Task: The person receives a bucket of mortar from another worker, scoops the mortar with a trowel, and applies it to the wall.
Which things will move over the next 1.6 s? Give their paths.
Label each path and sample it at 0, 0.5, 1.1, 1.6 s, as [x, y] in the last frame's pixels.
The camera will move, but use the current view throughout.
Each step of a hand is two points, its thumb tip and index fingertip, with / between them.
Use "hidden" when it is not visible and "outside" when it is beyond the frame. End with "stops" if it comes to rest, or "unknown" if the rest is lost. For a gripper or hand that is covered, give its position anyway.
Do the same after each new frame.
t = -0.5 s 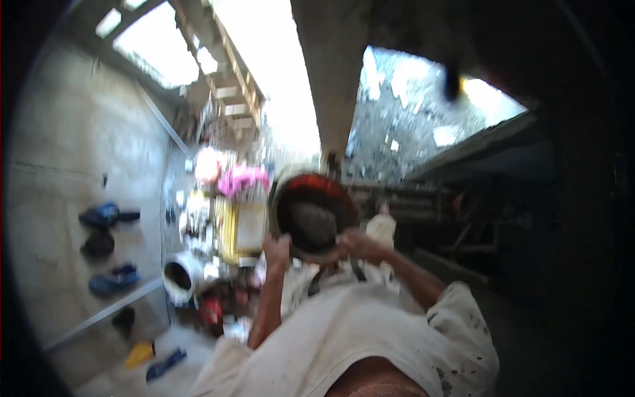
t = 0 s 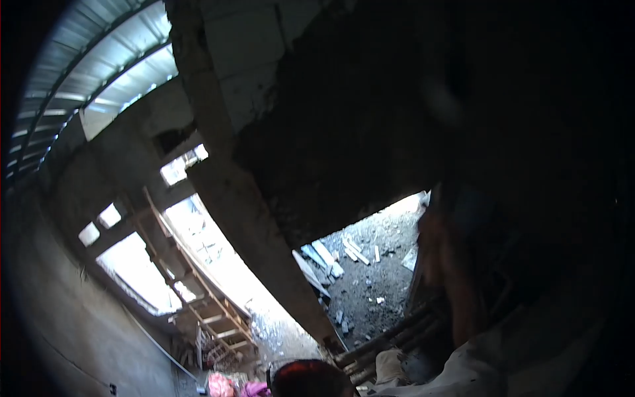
red mortar bucket: [310, 382] [306, 371] [302, 356] [310, 361]
metal trowel: hidden hidden [286, 308] [327, 374]
left hand: [299, 395]/[279, 391] [291, 334]/[277, 330] [287, 368]/[277, 364] [293, 374]/[289, 371]
right hand: [431, 220]/[423, 230] outside/[450, 1] [315, 321]/[311, 313] [335, 369]/[341, 370]

